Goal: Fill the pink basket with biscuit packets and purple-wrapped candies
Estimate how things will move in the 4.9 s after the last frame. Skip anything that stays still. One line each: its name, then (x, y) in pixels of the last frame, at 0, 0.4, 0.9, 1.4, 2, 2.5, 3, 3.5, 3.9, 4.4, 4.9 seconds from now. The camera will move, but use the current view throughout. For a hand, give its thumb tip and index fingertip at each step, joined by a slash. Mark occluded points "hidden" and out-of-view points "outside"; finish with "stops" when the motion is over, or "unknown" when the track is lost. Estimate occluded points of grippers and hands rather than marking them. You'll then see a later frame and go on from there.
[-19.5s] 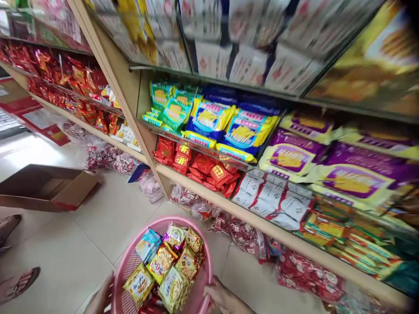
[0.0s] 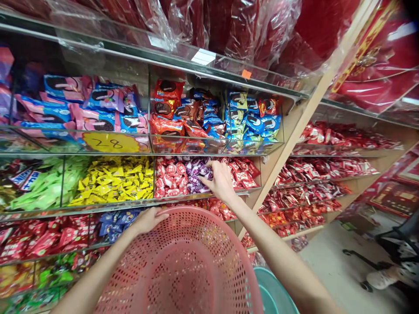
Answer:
pink perforated plastic basket: (180, 272) (182, 272) (178, 289) (182, 286) (180, 279) (183, 274) (182, 271) (182, 276) (182, 278) stops
purple-wrapped candy: hidden hidden (215, 190) (197, 216) (183, 238) stops
purple-wrapped candy: hidden hidden hidden hidden hidden hidden hidden hidden (208, 166) (188, 253) (180, 249)
right hand: (203, 175)/(206, 168) (201, 171)/(200, 168) (218, 195)/(218, 192) unknown

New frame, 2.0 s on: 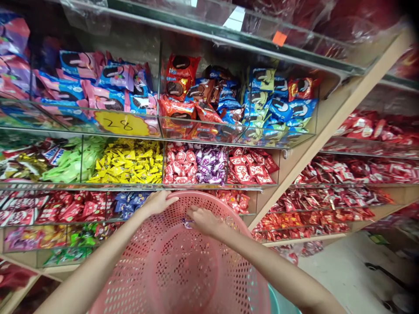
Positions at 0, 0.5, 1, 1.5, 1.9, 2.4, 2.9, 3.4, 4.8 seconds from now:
pink perforated plastic basket: (183, 260) (186, 256) (186, 253) (185, 257) (185, 259) (185, 260) (184, 261) (186, 259) (187, 248)
purple-wrapped candy: hidden hidden hidden hidden (218, 154) (191, 240) (184, 233) stops
right hand: (190, 221)/(188, 217) (225, 159)/(225, 154) (214, 155)/(225, 155) (217, 156)/(223, 154) (219, 158)/(223, 148) (191, 230)/(196, 227) (190, 231)/(196, 226) (184, 241)/(184, 228) (188, 213)/(192, 207)

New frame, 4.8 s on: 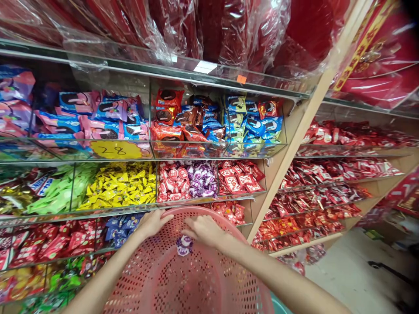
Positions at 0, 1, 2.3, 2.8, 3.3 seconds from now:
pink perforated plastic basket: (187, 272) (187, 274) (184, 284) (185, 282) (183, 280)
purple-wrapped candy: hidden (213, 175) (194, 244) hidden hidden
right hand: (185, 231)/(189, 225) (214, 177)/(212, 169) (194, 253)/(188, 225) (187, 239)/(171, 226) (175, 246)/(161, 243)

